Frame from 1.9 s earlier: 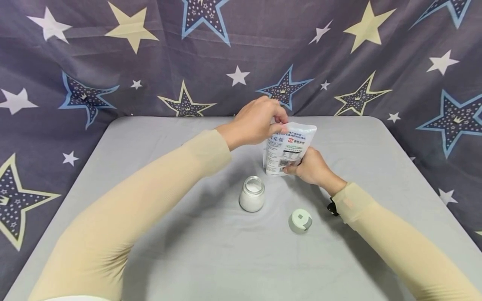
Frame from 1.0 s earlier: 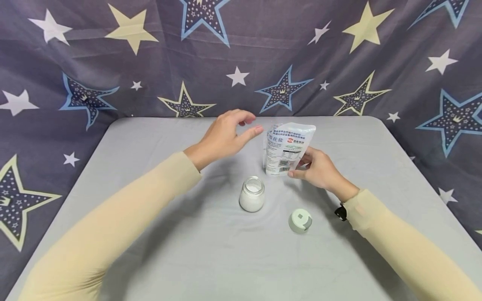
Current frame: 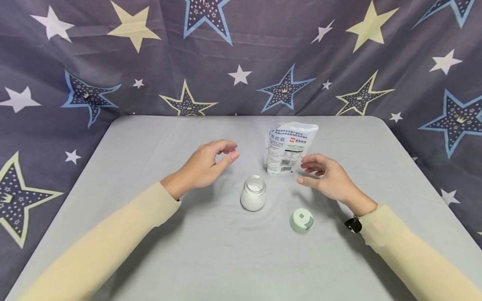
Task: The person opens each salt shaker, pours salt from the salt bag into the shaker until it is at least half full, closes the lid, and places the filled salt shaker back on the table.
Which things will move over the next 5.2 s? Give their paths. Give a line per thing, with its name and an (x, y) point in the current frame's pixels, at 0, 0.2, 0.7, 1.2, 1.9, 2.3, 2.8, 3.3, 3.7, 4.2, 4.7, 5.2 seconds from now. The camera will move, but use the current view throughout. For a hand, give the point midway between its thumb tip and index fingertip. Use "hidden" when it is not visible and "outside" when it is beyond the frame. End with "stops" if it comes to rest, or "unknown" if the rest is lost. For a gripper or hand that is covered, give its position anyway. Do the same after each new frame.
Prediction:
pale green shaker lid: (302, 220) (302, 220) (302, 220) (302, 220) (302, 220) (302, 220) (302, 219) (301, 218) (300, 209) (295, 197) (293, 195) (292, 192)
left hand: (232, 151) (231, 156) (231, 166) (231, 173) (232, 179) (231, 179) (230, 180) (229, 184) (232, 189) (239, 193) (246, 195) (249, 197)
right hand: (293, 170) (293, 172) (293, 180) (292, 189) (295, 212) (295, 217) (294, 220) (294, 219) (293, 209) (289, 199) (287, 195) (286, 193)

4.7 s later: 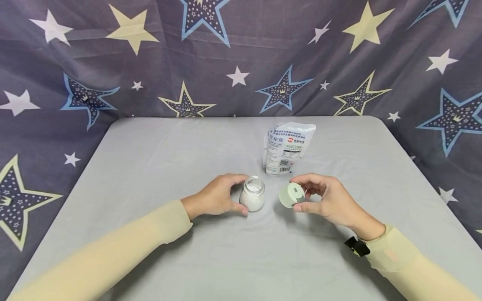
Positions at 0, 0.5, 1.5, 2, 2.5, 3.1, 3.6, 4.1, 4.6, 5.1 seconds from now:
pale green shaker lid: (292, 195) (291, 192) (285, 188) (284, 185) (282, 185) (279, 184) (276, 183) stops
left hand: (245, 196) (248, 197) (251, 199) (252, 200) (252, 202) (253, 202) stops
right hand: (286, 195) (285, 193) (279, 188) (278, 186) (277, 184) (274, 185) (271, 183) stops

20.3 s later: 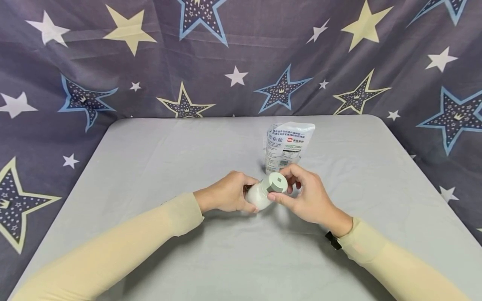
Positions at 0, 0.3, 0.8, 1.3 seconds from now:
right hand: (266, 189) (265, 187) (272, 181) (275, 182)

